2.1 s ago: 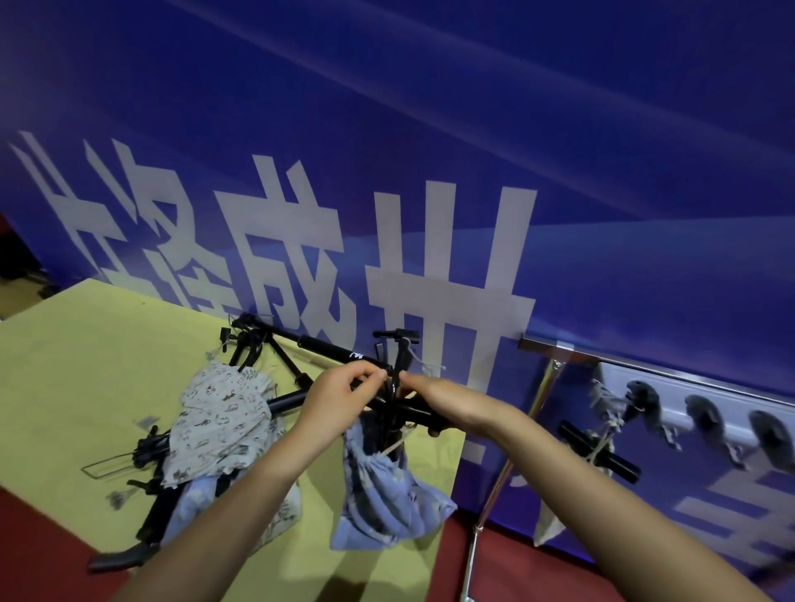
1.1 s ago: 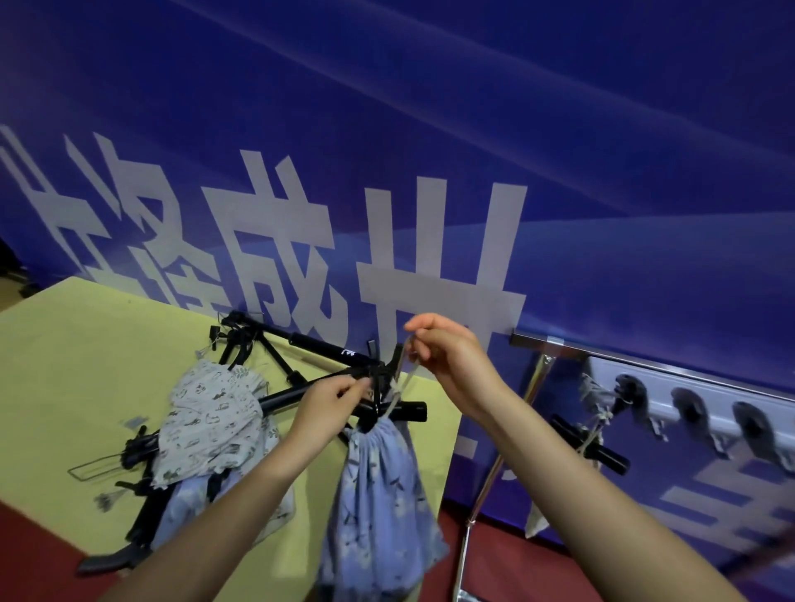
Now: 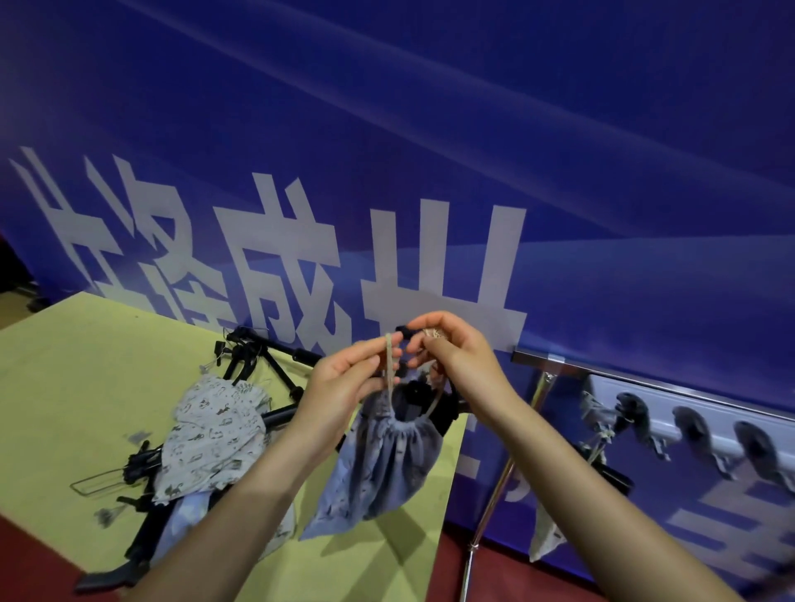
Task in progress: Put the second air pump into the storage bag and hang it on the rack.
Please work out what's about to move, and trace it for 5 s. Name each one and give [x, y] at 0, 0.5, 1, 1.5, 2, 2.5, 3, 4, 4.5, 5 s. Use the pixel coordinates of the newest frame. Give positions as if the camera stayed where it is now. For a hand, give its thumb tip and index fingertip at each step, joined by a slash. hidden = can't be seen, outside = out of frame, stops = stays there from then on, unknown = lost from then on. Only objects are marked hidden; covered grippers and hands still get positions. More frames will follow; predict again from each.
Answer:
blue drawstring bag: [376, 467] [371, 457] [427, 501] [483, 508] [644, 588] [679, 594] [651, 567] [648, 573] [635, 592] [626, 533]
black air pump: [420, 397] [442, 435] [469, 413] [512, 412] [734, 513] [711, 508] [690, 489] [708, 499] [716, 524] [670, 476]
left hand: [377, 360]/[400, 339] [380, 361]/[400, 342] [428, 416]/[412, 372] [487, 382]/[475, 338] [673, 461]/[678, 472] [695, 497]/[683, 499] [671, 465]/[666, 470] [688, 469]/[684, 494] [673, 480]/[681, 511] [641, 446]/[651, 462]
right hand: [425, 337]/[406, 330] [404, 363]/[388, 341] [429, 340]/[409, 314] [508, 365]/[498, 360] [718, 440]/[712, 435] [748, 511]/[736, 506] [704, 470]/[707, 482] [704, 458]/[708, 473] [675, 454]/[678, 466] [677, 447]/[674, 457]

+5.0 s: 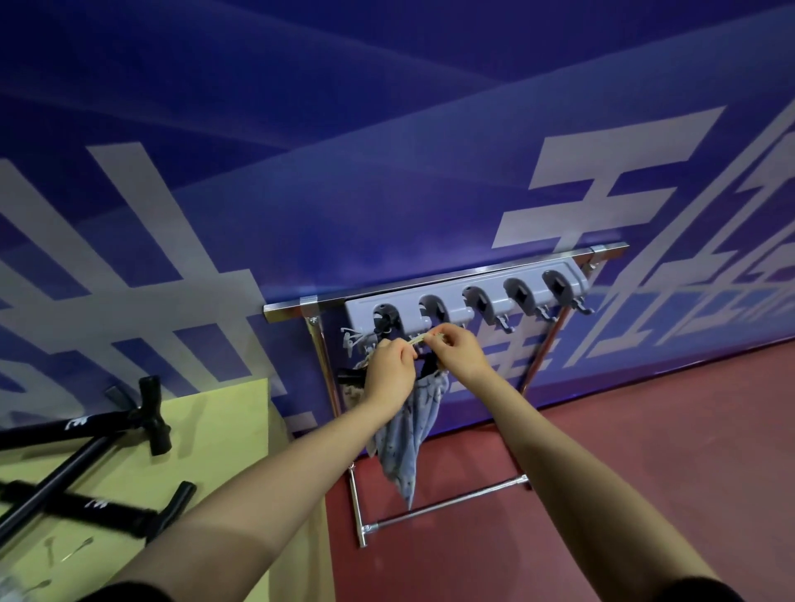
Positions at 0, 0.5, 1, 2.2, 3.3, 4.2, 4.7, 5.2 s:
blue drawstring bag: [410, 432] [406, 437] [400, 430] [427, 424] [422, 449] [447, 475] [442, 424] [416, 436]
black air pump: [429, 364] [449, 390] [452, 383] [462, 401] [448, 398] [430, 399] [434, 384] [428, 395]
left hand: [403, 350]/[414, 359] [405, 353]/[412, 362] [410, 357]/[419, 360] [416, 397]/[418, 373] [409, 373]/[423, 386] [411, 361]/[417, 376] [407, 360]/[416, 359] [390, 370]/[400, 390]
right hand: [427, 336]/[427, 346] [421, 346]/[423, 354] [476, 404]/[470, 401] [470, 396]/[463, 407] [457, 399]/[455, 397] [437, 393]/[433, 388] [464, 397]/[461, 409] [446, 399]/[437, 402]

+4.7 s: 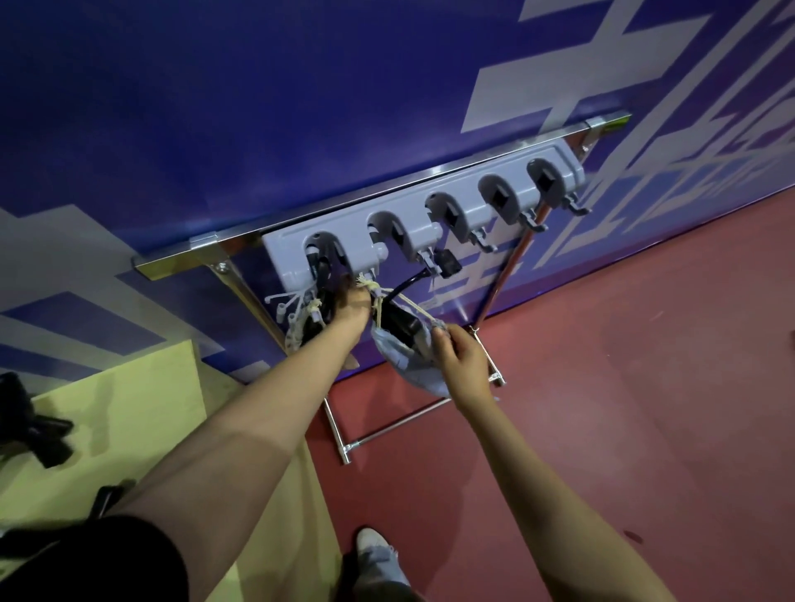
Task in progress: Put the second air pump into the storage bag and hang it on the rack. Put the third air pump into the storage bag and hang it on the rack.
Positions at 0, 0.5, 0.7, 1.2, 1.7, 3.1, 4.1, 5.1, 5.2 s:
blue drawstring bag: [412, 357] [385, 372] [395, 361] stops
left hand: [363, 295]/[374, 294] [344, 312]/[359, 331] [347, 331]/[359, 340] [230, 410]/[249, 430] outside unknown
right hand: [437, 333]/[435, 348] [415, 336]/[405, 342] [431, 343]/[418, 339] [324, 442]/[310, 467] outside outside outside outside outside

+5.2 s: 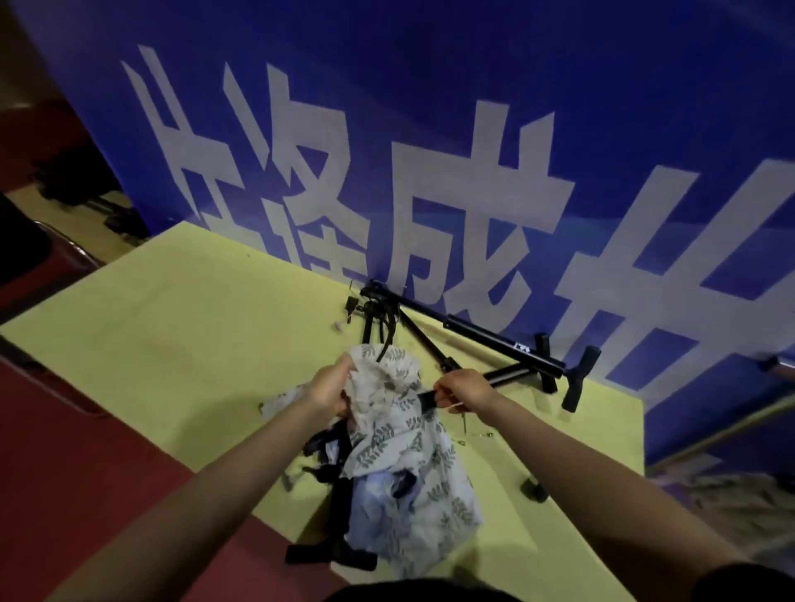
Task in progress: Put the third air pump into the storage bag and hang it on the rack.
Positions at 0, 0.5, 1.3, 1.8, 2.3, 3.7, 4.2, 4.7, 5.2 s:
white animal-print drawstring bag: [354, 387] [338, 410] [332, 412] [368, 417] [353, 463] [407, 454] stops
black air pump with white logo: [478, 335] [478, 335] [478, 335] [478, 335] [478, 335] [478, 332] [473, 331] [458, 282] [457, 247]
left hand: [352, 363]/[364, 380] [397, 378]/[395, 390] [381, 386]/[380, 385] [366, 368]/[384, 367] [315, 421]/[342, 416] [433, 368]/[433, 362] [382, 340]/[385, 346] [392, 259]/[404, 255] [345, 124]/[323, 123]
right hand: [442, 384]/[437, 396] [466, 445]/[465, 440] [462, 447]/[466, 450] [384, 390]/[380, 399] [380, 463]/[380, 463] [531, 360]/[538, 345] [502, 361]/[522, 363] [487, 336]/[497, 345] [500, 307]/[513, 325]

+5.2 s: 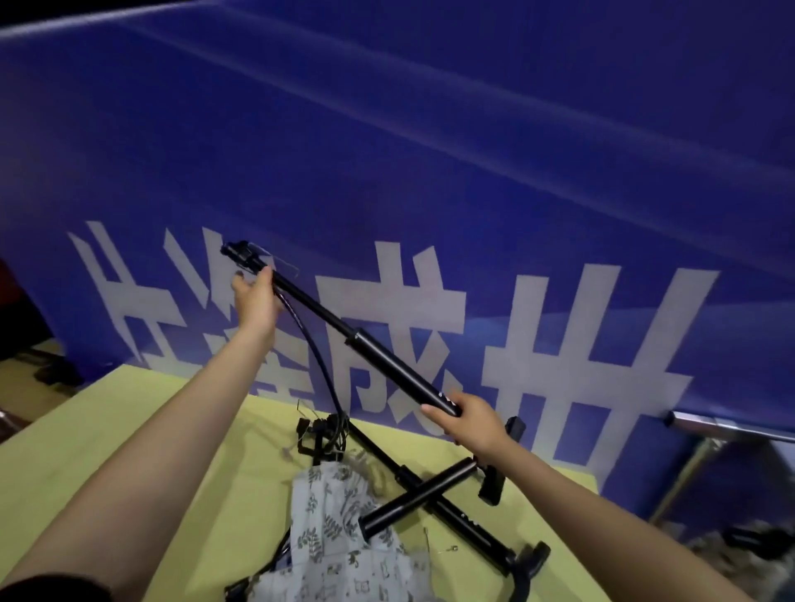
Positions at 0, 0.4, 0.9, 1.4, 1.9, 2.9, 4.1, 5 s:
black air pump with white logo: [379, 356] [411, 396] [428, 374] [437, 364] [419, 374] [391, 372] [370, 404] [386, 406]
left hand: [265, 271]/[248, 270] [273, 277]/[289, 272] [350, 260]/[367, 253] [385, 275]/[404, 267] [389, 324]/[403, 326] [351, 327]/[370, 338] [336, 341]/[355, 359] [344, 335]/[375, 346]
right hand: [422, 407]/[439, 422] [459, 450]/[474, 463] [457, 432]/[472, 453] [449, 403]/[459, 427] [446, 387]/[437, 414] [489, 460]/[469, 459] [462, 474]/[468, 509] [451, 485]/[444, 486]

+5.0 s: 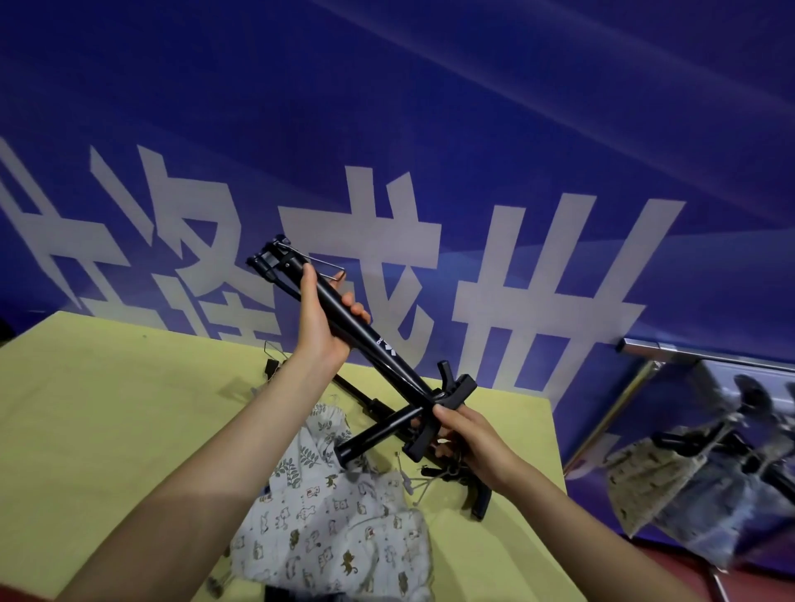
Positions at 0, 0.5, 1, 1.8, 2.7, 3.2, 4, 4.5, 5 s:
white animal-print drawstring bag: [333, 531] [333, 531] [333, 531] [333, 531] [393, 538] [425, 531] [436, 491] [439, 526] [430, 601]
black air pump with white logo: [363, 338] [372, 344] [402, 371] [439, 429] [532, 481] [497, 495] [432, 440] [404, 426] [411, 460]
left hand: [317, 265]/[348, 278] [326, 284]/[358, 302] [391, 341]/[402, 354] [401, 420]/[405, 430] [390, 487]/[392, 496] [375, 450]/[369, 451] [346, 410]/[355, 413] [352, 371]/[371, 382] [362, 411]/[380, 422]
right hand: [428, 409]/[420, 411] [447, 405]/[437, 411] [460, 419]/[442, 417] [506, 463]/[498, 472] [619, 511]/[624, 530] [584, 495]/[589, 508] [488, 436]/[475, 420] [406, 443]/[408, 411] [387, 430]/[415, 442]

